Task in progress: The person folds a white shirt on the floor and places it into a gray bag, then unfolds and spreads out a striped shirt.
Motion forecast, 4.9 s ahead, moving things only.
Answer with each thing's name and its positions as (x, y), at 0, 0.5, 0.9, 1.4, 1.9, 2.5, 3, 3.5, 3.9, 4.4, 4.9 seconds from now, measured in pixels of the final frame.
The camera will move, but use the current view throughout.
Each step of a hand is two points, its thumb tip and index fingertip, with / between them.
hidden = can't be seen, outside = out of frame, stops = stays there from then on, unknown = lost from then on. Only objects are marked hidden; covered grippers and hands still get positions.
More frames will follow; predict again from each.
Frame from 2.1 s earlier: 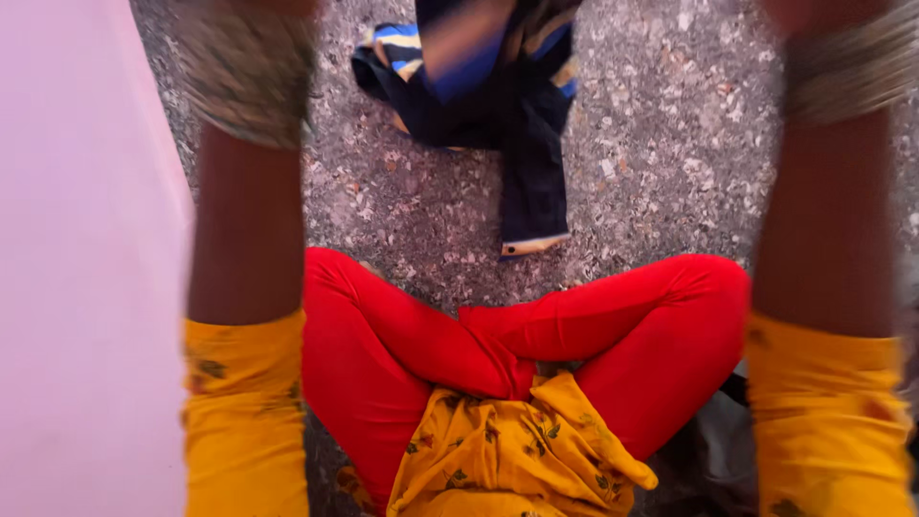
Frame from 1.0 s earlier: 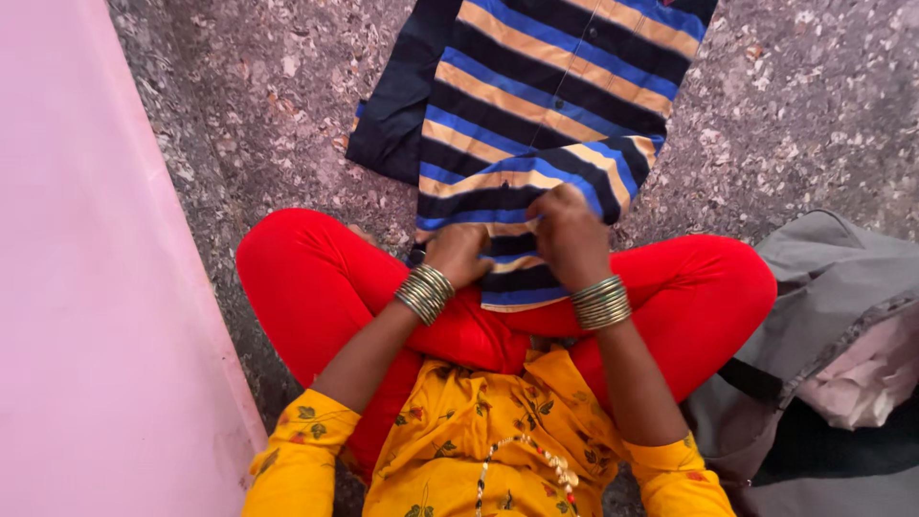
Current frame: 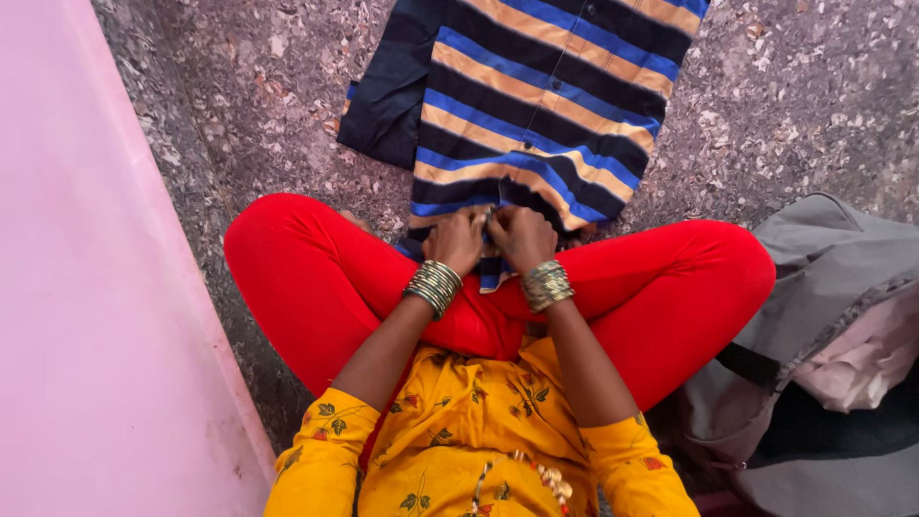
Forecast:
blue, navy and beige striped shirt: (540, 109) (535, 109) (531, 108) (532, 108) (532, 103) (537, 103) (532, 100) (533, 84) (534, 77) (521, 90) (513, 88)
left hand: (478, 226)/(473, 219) (482, 207)/(478, 211) (487, 226)/(478, 232) (489, 201)/(476, 208) (485, 183)/(490, 191) (490, 203)/(483, 204) (510, 153)/(497, 161) (501, 148)/(497, 161) (506, 155)/(498, 169) (502, 109)/(501, 116) (499, 132)/(499, 145)
right hand: (488, 228)/(502, 229) (496, 221)/(499, 230) (509, 176)/(519, 181) (505, 183)/(511, 185) (504, 191)/(504, 198) (524, 152)/(532, 154) (518, 159)/(514, 163) (541, 113)/(552, 123) (539, 104)/(545, 111) (515, 117)/(512, 128) (530, 60)/(550, 71)

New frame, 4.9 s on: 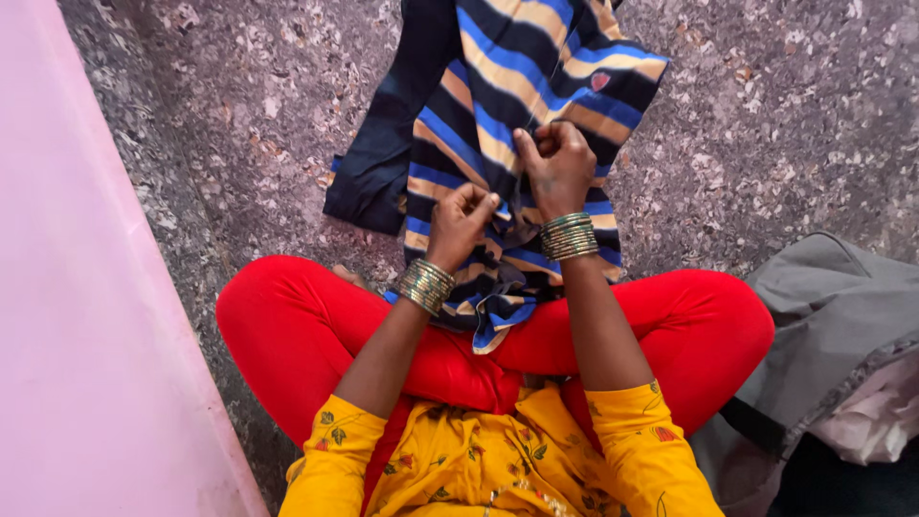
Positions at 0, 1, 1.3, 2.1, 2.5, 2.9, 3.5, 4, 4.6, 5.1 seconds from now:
blue, navy and beige striped shirt: (505, 155) (499, 164) (495, 167) (478, 161) (474, 163) (473, 169) (465, 179) (461, 191) stops
left hand: (493, 196)/(493, 207) (469, 159)/(473, 173) (467, 172)/(466, 192) (487, 176)/(458, 168) (473, 171)/(466, 175) (469, 173)/(480, 181) (494, 228)/(480, 232) (491, 171)/(476, 170) (487, 170)/(485, 168) (490, 179)/(483, 182)
right hand: (521, 130)/(542, 139) (521, 181)/(514, 186) (520, 158)/(524, 158) (491, 170)/(493, 165) (488, 174)/(504, 158) (489, 172)/(498, 160) (506, 147)/(515, 147) (511, 171)/(510, 171) (514, 178)/(504, 179) (507, 176)/(497, 176)

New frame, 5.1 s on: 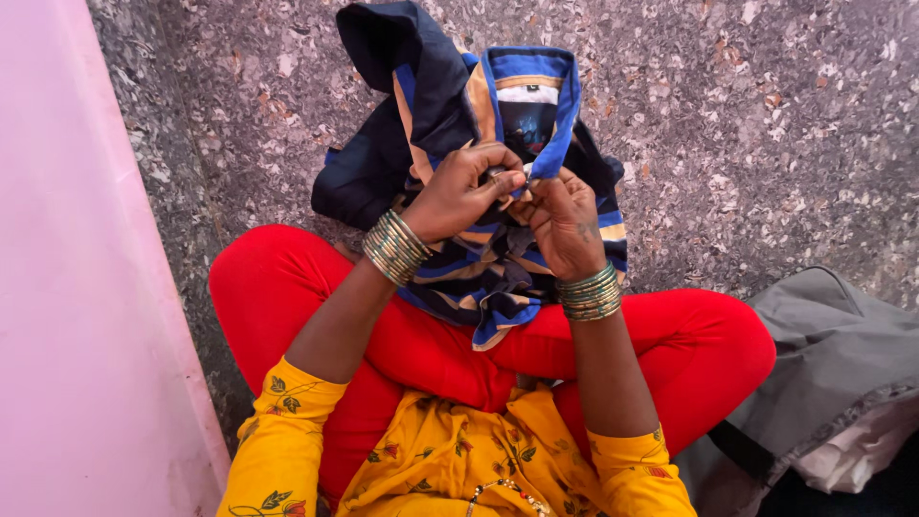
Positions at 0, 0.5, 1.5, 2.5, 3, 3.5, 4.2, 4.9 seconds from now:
blue, navy and beige striped shirt: (485, 190) (501, 174) (539, 110) (546, 132) (544, 109) (578, 89) (542, 97) (524, 104)
left hand: (525, 177)/(516, 178) (393, 54)/(388, 45) outside (397, 94)/(376, 92) (464, 164)/(462, 166) (331, 75)/(249, 33) (444, 80)/(455, 32) (434, 114)/(404, 121)
right hand: (539, 175)/(529, 174) (621, 121)/(627, 112) outside (707, 87)/(725, 90) (617, 172)/(644, 127) (490, 150)/(533, 109) (497, 220)/(461, 188) (631, 162)/(621, 135)

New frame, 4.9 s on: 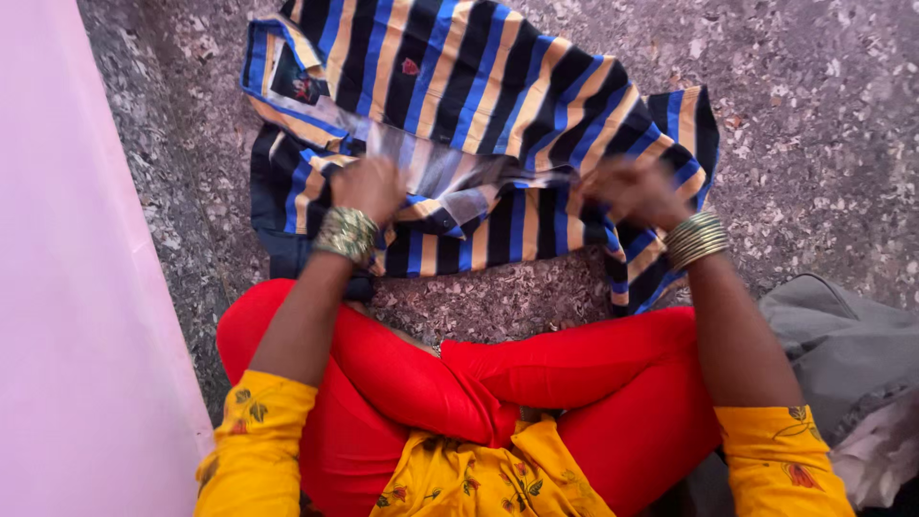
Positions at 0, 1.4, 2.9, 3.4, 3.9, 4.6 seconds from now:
blue, navy and beige striped shirt: (488, 158) (493, 143) (498, 174) (483, 161) (470, 154) (470, 169)
left hand: (409, 175)/(383, 185) (436, 133)/(423, 87) (373, 189)/(354, 174) (363, 199)/(345, 167) (360, 185)/(353, 177) (347, 170)/(340, 160)
right hand: (591, 197)/(578, 175) (523, 138)/(554, 99) (568, 205)/(574, 205) (511, 192)/(523, 185) (481, 163)/(477, 142) (490, 196)/(508, 190)

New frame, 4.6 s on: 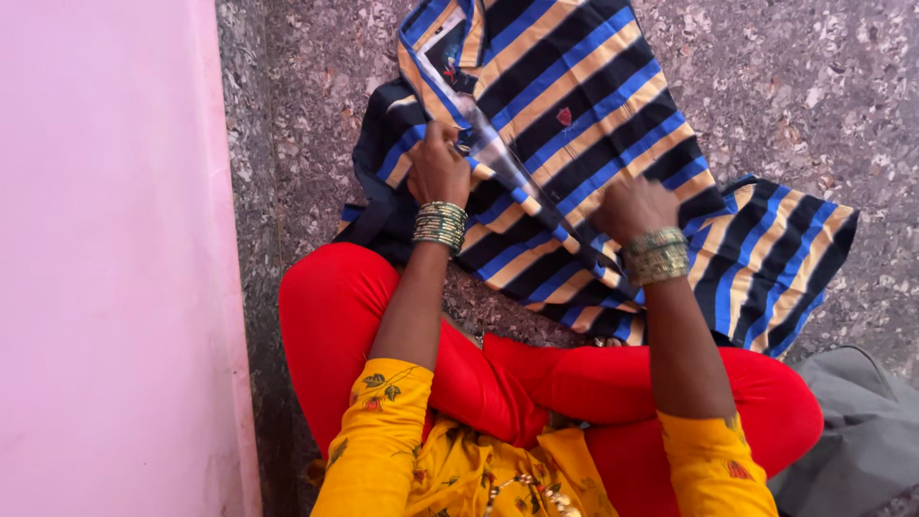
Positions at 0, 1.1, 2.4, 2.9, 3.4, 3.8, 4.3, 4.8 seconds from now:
left hand: (454, 145)/(449, 132) (453, 119)/(447, 129) (504, 135)/(495, 137) (500, 148)/(495, 151) (506, 157)/(499, 155) (510, 136)/(506, 147) (514, 132)/(511, 142) (517, 132)/(515, 140)
right hand: (593, 215)/(612, 212) (490, 122)/(499, 104) (496, 114)/(505, 106) (505, 117)/(509, 110) (511, 127)/(516, 124) (523, 127)/(525, 126) stops

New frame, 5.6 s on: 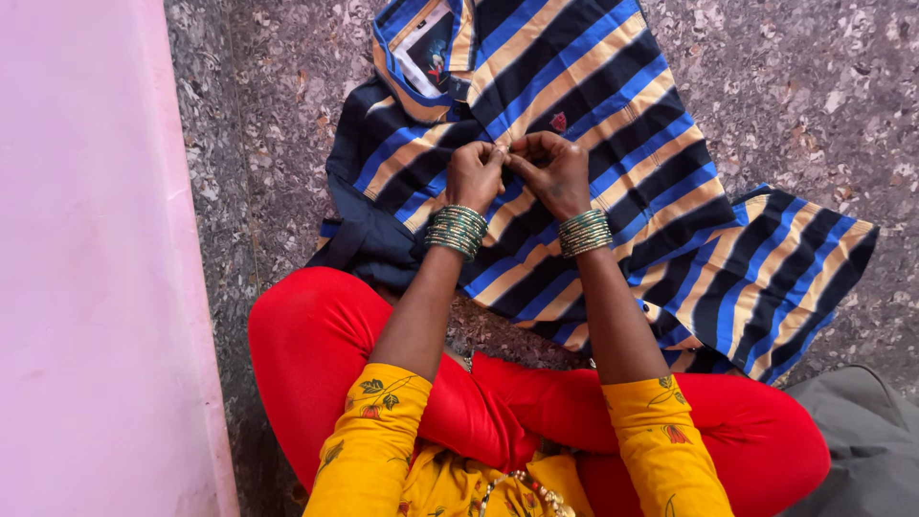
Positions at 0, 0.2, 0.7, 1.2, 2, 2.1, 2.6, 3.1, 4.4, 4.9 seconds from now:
left hand: (505, 145)/(506, 160) (502, 145)/(506, 157) (506, 144)/(502, 148) (542, 191)/(512, 179) (534, 232)/(525, 230) (551, 232)/(530, 228) (561, 216)/(549, 222) (557, 214)/(554, 217) (561, 206)/(548, 208) (603, 275)/(581, 296)
right hand: (508, 157)/(515, 146) (512, 156)/(513, 144) (518, 148)/(515, 142) (541, 210)/(554, 191) (576, 213)/(583, 208) (574, 216)/(579, 208) (572, 217)/(574, 205) (571, 220)/(565, 207) (573, 206)/(568, 206) (609, 268)/(614, 255)

